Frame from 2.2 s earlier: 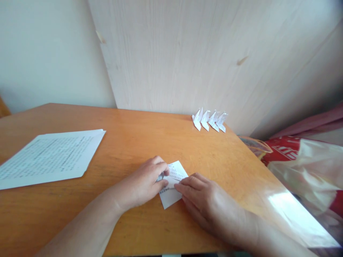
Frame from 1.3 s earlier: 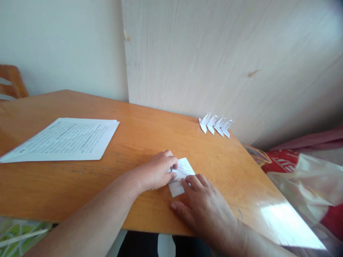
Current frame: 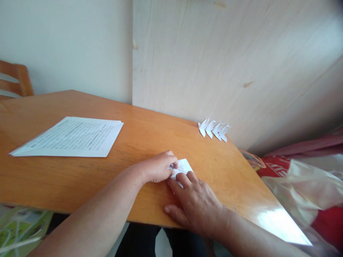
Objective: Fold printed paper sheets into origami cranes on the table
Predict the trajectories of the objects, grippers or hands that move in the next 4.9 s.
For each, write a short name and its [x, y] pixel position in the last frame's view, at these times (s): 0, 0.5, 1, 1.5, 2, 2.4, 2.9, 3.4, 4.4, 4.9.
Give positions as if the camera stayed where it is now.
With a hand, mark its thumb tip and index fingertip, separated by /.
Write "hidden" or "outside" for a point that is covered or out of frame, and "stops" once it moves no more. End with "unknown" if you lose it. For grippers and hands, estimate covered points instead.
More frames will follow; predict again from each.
partly folded printed origami paper: [182, 171] [180, 173] [180, 176] [182, 176] [179, 177] [178, 180] [180, 181] [180, 181] [182, 182] [181, 176]
left hand: [173, 172]/[177, 170] [174, 174]/[178, 171] [172, 172]/[177, 171] [172, 172]/[177, 171] [173, 172]/[176, 171] [169, 171]/[177, 170] [171, 175]/[177, 165] [170, 176]/[175, 171] stops
right hand: [168, 209]/[169, 184] [170, 206]/[172, 189] [181, 200]/[184, 189] [196, 202]/[196, 188] [187, 172]/[185, 174] [177, 175]/[179, 171] [178, 171]/[179, 168] [180, 169]/[179, 169] [174, 180]/[177, 176] [182, 180]/[186, 175]

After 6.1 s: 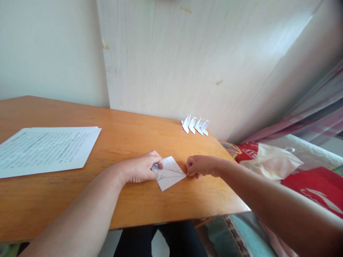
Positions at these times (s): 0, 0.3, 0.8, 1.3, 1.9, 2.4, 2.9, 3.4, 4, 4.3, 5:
partly folded printed origami paper: [169, 173] [169, 173] [169, 173] [164, 175] [174, 188] [174, 178] [177, 175] [175, 176] [173, 172] stops
left hand: [156, 176]/[162, 170] [155, 176]/[162, 171] [157, 171]/[163, 166] [154, 159]/[157, 157] [167, 155]/[164, 159] [170, 163]/[168, 157] [161, 169]/[168, 168] [161, 176]/[168, 179] [158, 180]/[165, 185] [160, 180]/[164, 188] [169, 174]/[167, 175]
right hand: [190, 176]/[191, 174] [187, 176]/[189, 173] [189, 172]/[189, 171] [176, 218]/[171, 178] [195, 203]/[187, 201] [185, 164]/[184, 172] [194, 178]/[185, 168] [181, 195]/[177, 187] [177, 175]/[181, 181] [175, 175]/[181, 178] [175, 177]/[180, 179]

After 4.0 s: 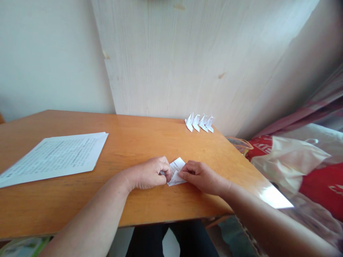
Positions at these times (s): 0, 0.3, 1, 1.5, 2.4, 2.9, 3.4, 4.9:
left hand: [162, 180]/[169, 185] [164, 180]/[168, 187] [171, 173]/[170, 175] [174, 176]/[176, 171] [173, 178]/[174, 175] [173, 178]/[175, 175] [173, 177]/[174, 176] [166, 182]/[173, 173]
right hand: [180, 174]/[185, 181] [179, 174]/[185, 177] [179, 176]/[184, 178] [197, 165]/[197, 169] [201, 176]/[197, 180] [194, 177]/[199, 180] [196, 178]/[199, 180] [180, 178]/[183, 181]

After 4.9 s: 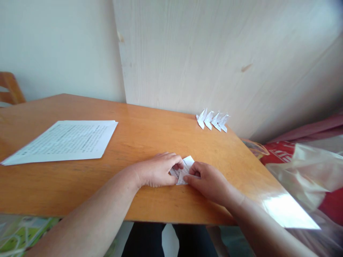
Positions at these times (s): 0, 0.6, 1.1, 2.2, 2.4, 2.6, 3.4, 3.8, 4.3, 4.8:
left hand: [174, 180]/[182, 171] [184, 180]/[183, 171] [179, 181]/[184, 172] [177, 180]/[184, 177] [179, 180]/[185, 177] [180, 181]/[184, 178] [179, 179]/[184, 178] stops
right hand: [188, 177]/[192, 180] [188, 177]/[193, 180] [192, 175]/[193, 180] [200, 174]/[200, 173] [203, 176]/[202, 174] [205, 174]/[204, 175] [200, 175]/[204, 176] [199, 176]/[203, 177] [207, 176]/[209, 178] [202, 192]/[196, 174]

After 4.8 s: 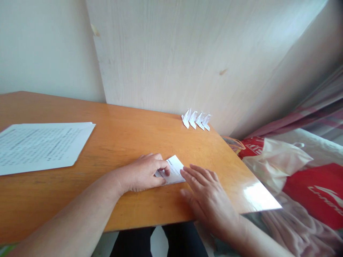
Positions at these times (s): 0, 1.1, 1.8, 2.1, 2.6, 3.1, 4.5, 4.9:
left hand: [162, 180]/[168, 178] [161, 180]/[167, 177] [163, 182]/[169, 178] [165, 182]/[169, 177] [163, 183]/[170, 178] [160, 183]/[171, 178] [164, 185]/[167, 167] [161, 182]/[168, 174]
right hand: [185, 191]/[180, 174] [196, 200]/[193, 178] [188, 181]/[186, 180] [184, 182]/[184, 181] [182, 182]/[184, 184] [168, 185]/[176, 185] [168, 177]/[178, 182] [181, 162]/[187, 168]

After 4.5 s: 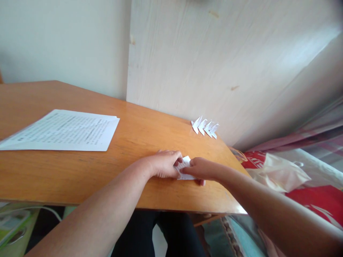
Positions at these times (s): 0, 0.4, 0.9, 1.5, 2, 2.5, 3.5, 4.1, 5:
left hand: [180, 178]/[181, 164] [177, 176]/[183, 170] [177, 173]/[182, 173] [185, 169]/[187, 165] [176, 174]/[184, 166] [175, 178]/[183, 166] [182, 178]/[184, 167] [177, 180]/[178, 178] [170, 177]/[173, 182]
right hand: [182, 173]/[190, 179] [194, 161]/[199, 167] [193, 160]/[186, 157] [208, 180]/[199, 175] [202, 175]/[198, 173] [193, 165]/[196, 170] stops

